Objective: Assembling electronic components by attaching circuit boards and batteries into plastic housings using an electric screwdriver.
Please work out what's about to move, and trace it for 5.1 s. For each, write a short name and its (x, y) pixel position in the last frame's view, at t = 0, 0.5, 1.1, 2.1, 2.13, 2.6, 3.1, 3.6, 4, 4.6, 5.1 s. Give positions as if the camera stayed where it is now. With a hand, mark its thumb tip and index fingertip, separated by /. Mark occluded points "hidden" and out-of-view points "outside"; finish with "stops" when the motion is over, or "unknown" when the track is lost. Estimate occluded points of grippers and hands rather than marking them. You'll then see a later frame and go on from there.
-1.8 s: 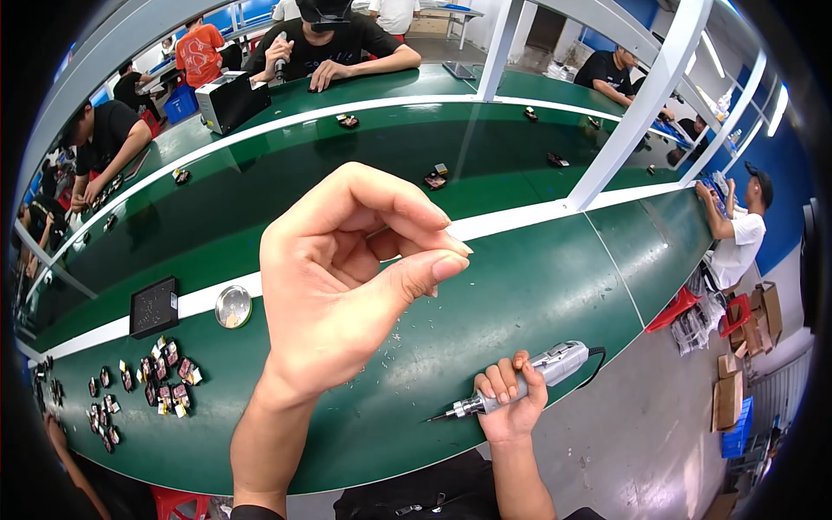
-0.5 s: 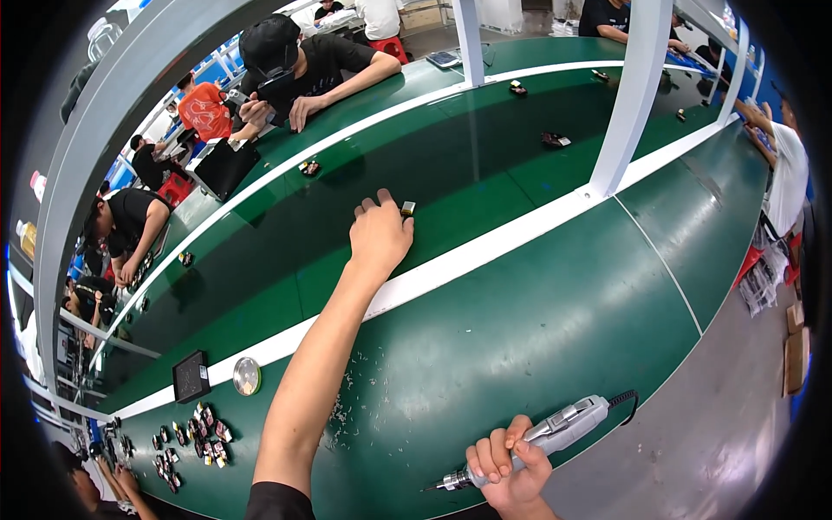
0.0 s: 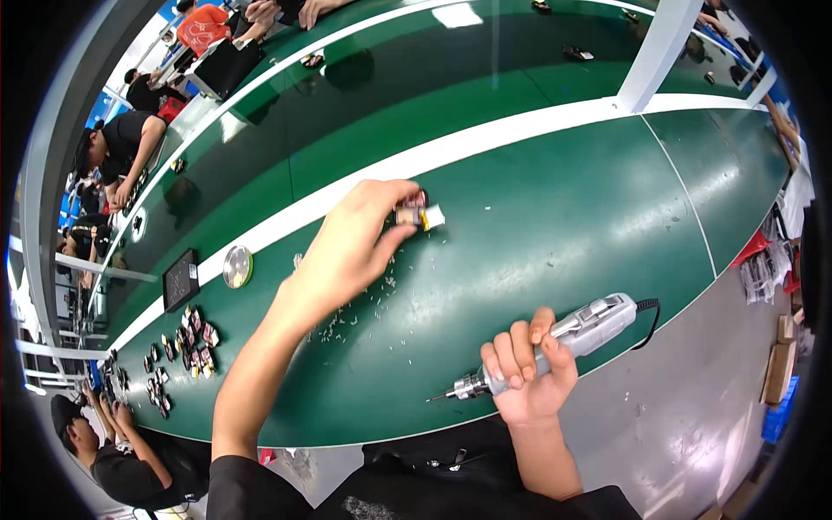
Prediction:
silver electric screwdriver: (556, 344) (504, 417) (467, 435) (454, 397) (452, 396) (434, 401) (420, 405) (526, 402) (495, 381) (518, 381) (517, 390)
black housing with red circuit board and battery: (413, 212) (382, 397) (414, 406) (417, 406) (417, 405) (417, 407) (415, 407) (248, 407) hidden hidden hidden
left hand: (405, 230)/(416, 189) (379, 412)/(383, 387) (400, 418)/(406, 397) (401, 428)/(406, 401) (400, 428)/(406, 401) (404, 423)/(406, 403) (406, 428)/(407, 401) (259, 425)/(243, 402) (249, 385)/(232, 365) (288, 313)/(286, 307) (349, 392)/(349, 397)
right hand: (550, 339)/(540, 340) (505, 409)/(496, 415) (430, 440)/(428, 436) (466, 394)/(458, 392) (464, 392)/(457, 391) (426, 409)/(445, 400) (401, 440)/(424, 420) (529, 423)/(544, 407) (500, 377)/(493, 378) (526, 368)/(516, 372) (533, 373)/(520, 376)

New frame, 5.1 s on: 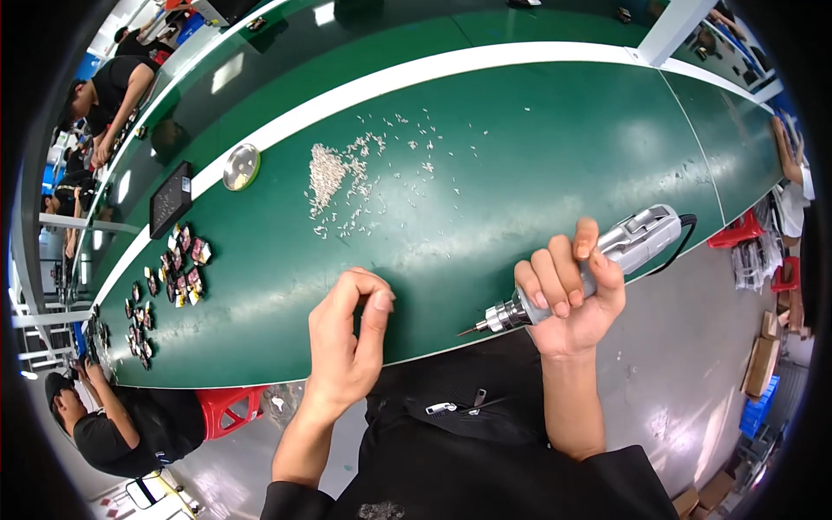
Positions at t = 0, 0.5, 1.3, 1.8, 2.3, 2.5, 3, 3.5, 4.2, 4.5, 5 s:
silver electric screwdriver: (585, 273) (594, 321) (602, 295) (607, 245) (605, 252) (604, 248) (600, 261) (594, 259) (518, 339) (512, 342) (511, 344)
black housing with red circuit board and battery: outside outside outside outside outside outside outside (426, 223) (409, 286) (433, 295) (453, 308)
tiny silver screw: hidden (452, 361) (465, 337) (477, 295) hidden hidden hidden (477, 329) (404, 413) (404, 411) (429, 367)
left hand: (378, 291)/(377, 299) (441, 356)/(450, 365) (451, 337)/(449, 311) (439, 72)/(432, 58) (487, 22)/(470, 2) (468, 17)/outside (462, 16)/outside (379, 283)/(410, 229) (400, 310)/(410, 278) (418, 316)/(430, 288) (437, 344)/(443, 310)
right hand: (601, 253)/(589, 255) (664, 307)/(649, 300) (656, 268)/(645, 267) (598, 239)/(588, 242) (589, 252)/(577, 255) (589, 248)/(577, 252) (586, 254)/(574, 257) (609, 245)/(600, 251) (513, 345)/(502, 351) (492, 353)/(482, 357) (478, 351)/(472, 347)

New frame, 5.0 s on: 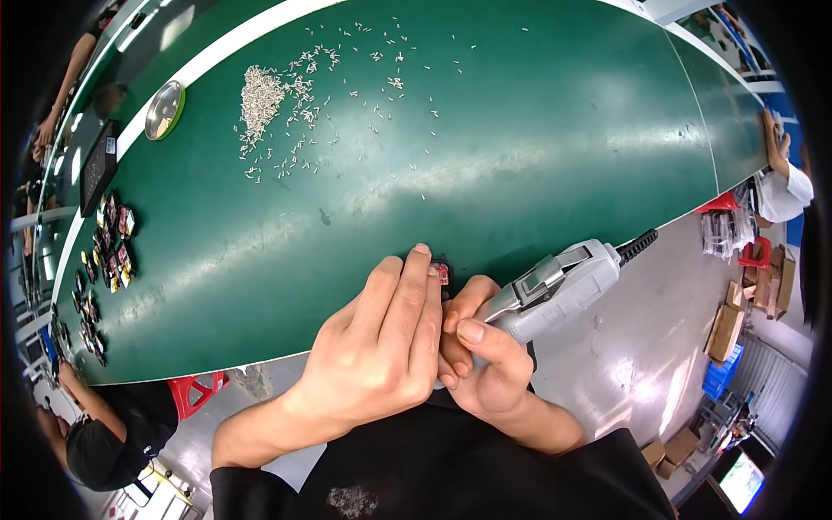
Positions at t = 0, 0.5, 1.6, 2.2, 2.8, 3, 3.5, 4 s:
silver electric screwdriver: (510, 316) (616, 271) (593, 251) (667, 236) (584, 212) (585, 214) (588, 213) (593, 215)
black housing with red circuit board and battery: (441, 277) (436, 285) (428, 292) (112, 328) hidden hidden hidden hidden
tiny silver screw: (411, 362) (447, 290) hidden hidden hidden hidden hidden hidden
left hand: (411, 314)/(418, 271) (402, 331)/(416, 281) (403, 319)/(426, 273) (155, 346)/(130, 323) (234, 153)/(229, 125) (234, 146)/(234, 126) (228, 137)/(230, 122) (296, 251)/(298, 235)
right hand: (467, 326)/(460, 320) (682, 256)/(641, 252) (550, 335)/(562, 284) (692, 261)/(678, 248) (596, 185)/(585, 194) (594, 192)/(582, 199) (593, 195)/(581, 203) (597, 188)/(583, 198)

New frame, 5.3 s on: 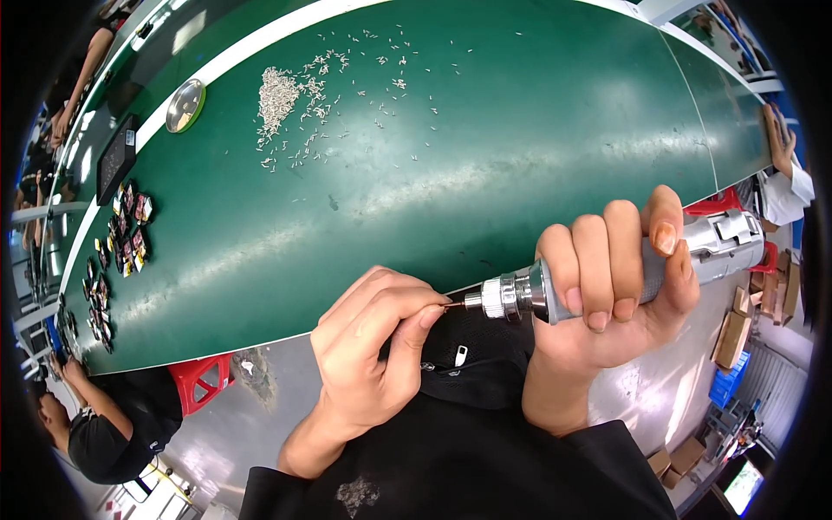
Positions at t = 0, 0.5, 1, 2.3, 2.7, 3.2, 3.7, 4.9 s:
silver electric screwdriver: (624, 273) (630, 214) (604, 186) (601, 186) (604, 190) (605, 188) (593, 261) (512, 296)
black housing with red circuit board and battery: outside outside outside outside outside outside (396, 244) (442, 260)
tiny silver screw: (446, 305) (463, 268) hidden hidden hidden (465, 242) (433, 325) hidden
left hand: (432, 302)/(437, 304) (326, 179)/(349, 155) outside outside outside (371, 64)/(394, 4) (360, 283)/(382, 229) (412, 278)/(420, 249)
right hand: (693, 249)/(671, 249) (650, 185)/(641, 187) (591, 182)/(586, 181) (585, 180)/(577, 179) (585, 183)/(583, 178) (607, 171)/(597, 173) (603, 249)/(591, 253) (468, 304)/(461, 301)

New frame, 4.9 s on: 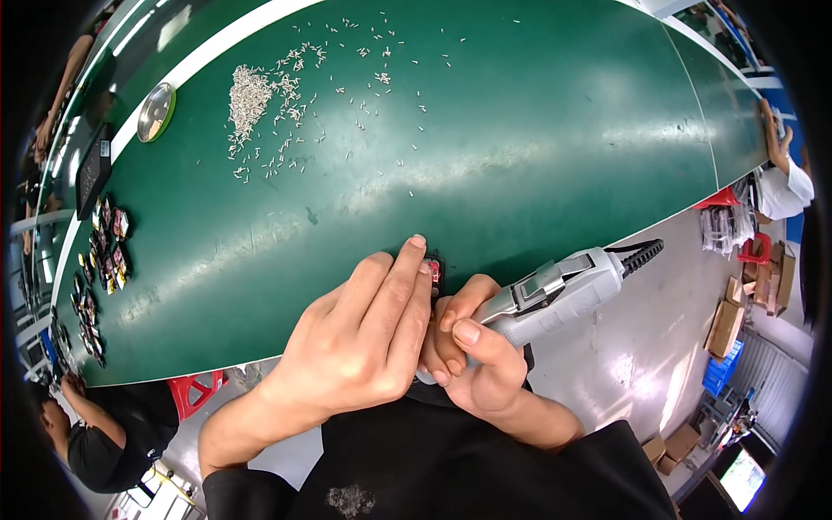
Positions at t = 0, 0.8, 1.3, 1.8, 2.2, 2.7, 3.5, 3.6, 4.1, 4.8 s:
silver electric screwdriver: (507, 316) (564, 235) (544, 216) (571, 255) (623, 340) (578, 212) (577, 206) (575, 210) (602, 285) (607, 311)
black housing with red circuit board and battery: (432, 276) (437, 283) (438, 287) (428, 282) (384, 333) hidden hidden hidden hidden hidden
left hand: (399, 295)/(408, 265) (390, 305)/(406, 274) (387, 318)/(407, 278) (394, 318)/(403, 279) (369, 355)/(372, 322) (122, 297)/(85, 271) (194, 172)/(188, 167) (197, 194)/(191, 193) (368, 330)/(379, 331) (378, 370)/(413, 374)
right hand: (460, 325)/(453, 322) (655, 197)/(612, 220) (611, 162)/(572, 191) (457, 292)/(492, 268) (610, 420)/(609, 382) (591, 212)/(573, 219) (577, 191)/(560, 206) (577, 193)/(560, 208) (677, 231)/(669, 246) (712, 266)/(688, 280)

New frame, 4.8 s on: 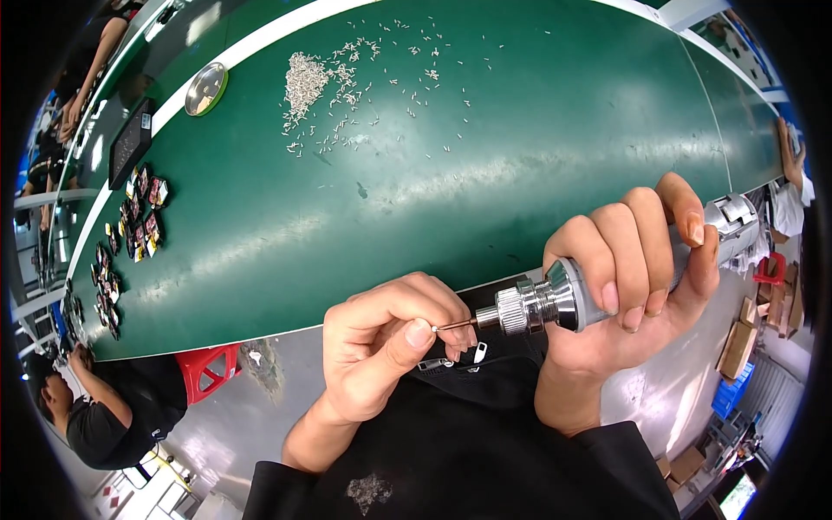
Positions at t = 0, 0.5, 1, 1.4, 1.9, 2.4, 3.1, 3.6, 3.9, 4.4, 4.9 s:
silver electric screwdriver: (630, 270) (639, 277) (625, 239) (629, 201) (627, 194) (630, 202) (602, 243) (536, 287) (531, 289) (561, 283) (586, 205)
black housing with red circuit board and battery: outside outside outside outside outside outside (400, 249) (432, 253) (457, 260) (465, 266) (468, 273)
tiny silver screw: (434, 329) (445, 317) (459, 292) (481, 251) hidden hidden (451, 317) (393, 373) (405, 347) (427, 294) (452, 235)
left hand: (423, 327)/(454, 336) (444, 315)/(450, 319) (472, 298)/(464, 294) (358, 158)/(348, 180) outside outside (366, 286)/(397, 239) (406, 273)/(414, 237) (427, 276)/(441, 246) (427, 293)/(442, 250) (421, 302)/(441, 260)
right hand: (717, 230)/(697, 238) (725, 259)/(698, 255) (681, 203)/(666, 208) (650, 178)/(635, 186) (614, 187)/(610, 190) (612, 192)/(609, 195) (615, 223)/(604, 232) (517, 292)/(510, 295) (497, 292)/(493, 293) (543, 290)/(535, 292) (662, 176)/(613, 187)

